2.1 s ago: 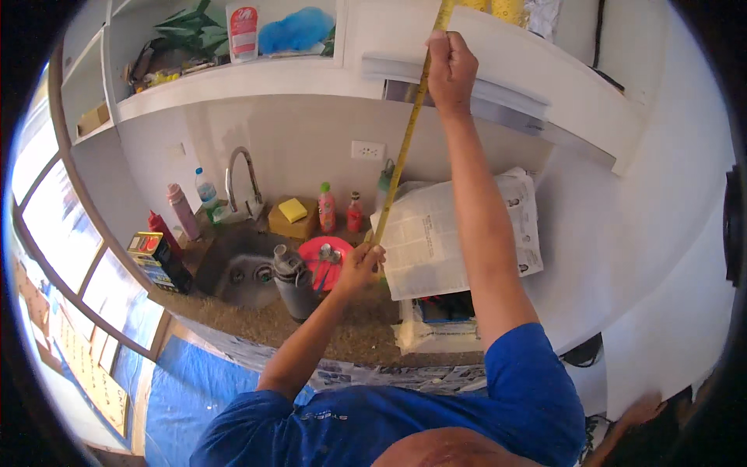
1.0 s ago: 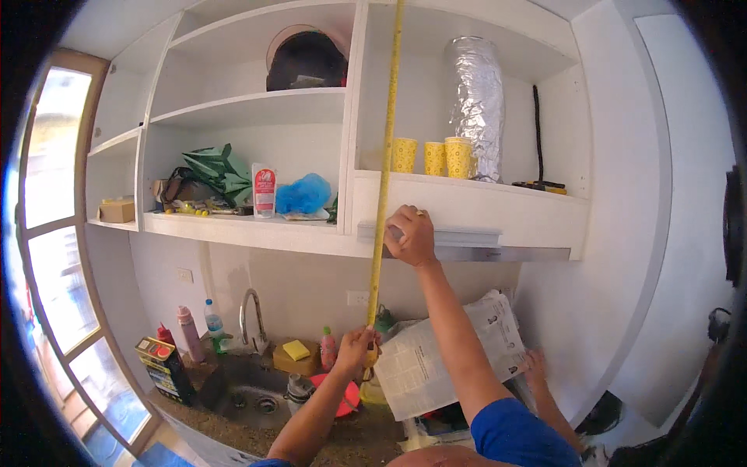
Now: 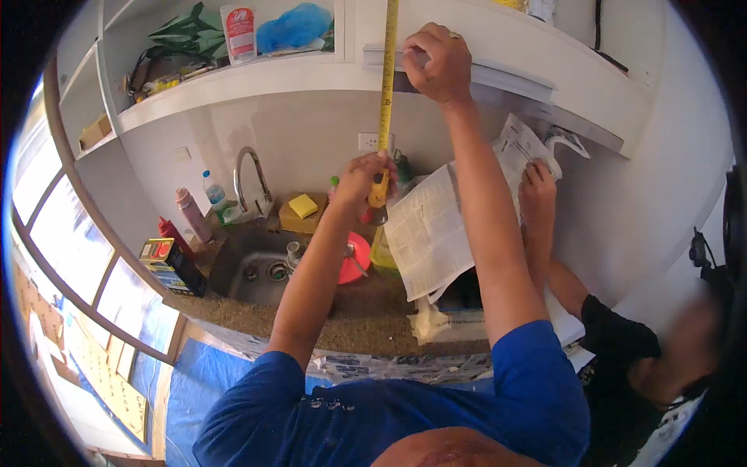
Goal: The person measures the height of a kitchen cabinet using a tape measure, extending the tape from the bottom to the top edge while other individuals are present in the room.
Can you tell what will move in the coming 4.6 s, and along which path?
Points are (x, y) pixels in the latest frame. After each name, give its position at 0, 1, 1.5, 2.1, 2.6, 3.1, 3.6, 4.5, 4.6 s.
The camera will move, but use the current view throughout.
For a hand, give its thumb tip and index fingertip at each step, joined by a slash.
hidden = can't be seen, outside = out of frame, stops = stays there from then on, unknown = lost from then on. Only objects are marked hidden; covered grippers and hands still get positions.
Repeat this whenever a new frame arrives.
right hand: (409, 50)/(410, 49) (416, 34)/(411, 17) (418, 44)/(396, 22) (416, 46)/(395, 20) (418, 46)/(397, 24) (418, 47)/(397, 23) (419, 42)/(395, 24) stops

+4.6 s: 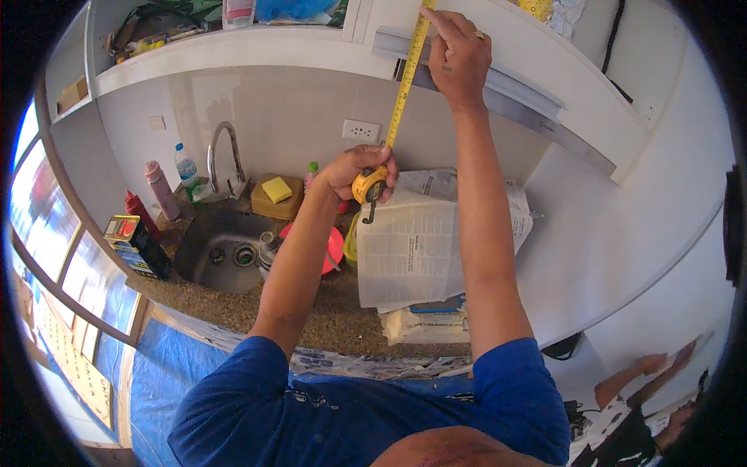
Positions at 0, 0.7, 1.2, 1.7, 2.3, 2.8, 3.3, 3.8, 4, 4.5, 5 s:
left hand: (385, 147)/(390, 171) (386, 147)/(391, 169) (391, 146)/(394, 164) (388, 145)/(393, 164) (384, 146)/(388, 164) (382, 146)/(387, 166) (376, 146)/(381, 162) (366, 141)/(371, 160) stops
right hand: (440, 33)/(421, 11) (442, 33)/(423, 10) (440, 31)/(426, 6) (443, 33)/(425, 6) (441, 32)/(426, 7) (437, 38)/(422, 11) (419, 45)/(421, 17) (417, 44)/(421, 6) (415, 44)/(419, 8) (389, 49)/(408, 11) (391, 48)/(411, 10)

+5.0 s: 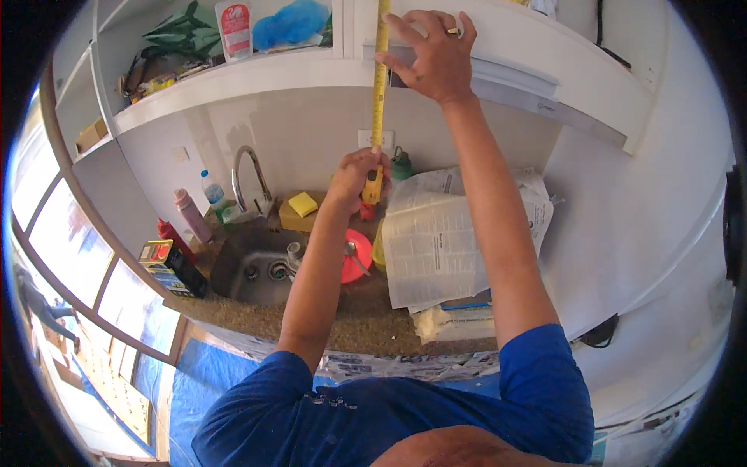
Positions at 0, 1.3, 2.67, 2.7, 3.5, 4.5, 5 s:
right hand: (378, 57)/(388, 18) (409, 48)/(408, 12) (409, 46)/(409, 14) (408, 46)/(408, 14) (411, 48)/(415, 34) (405, 47)/(412, 38) (404, 47)/(410, 43)

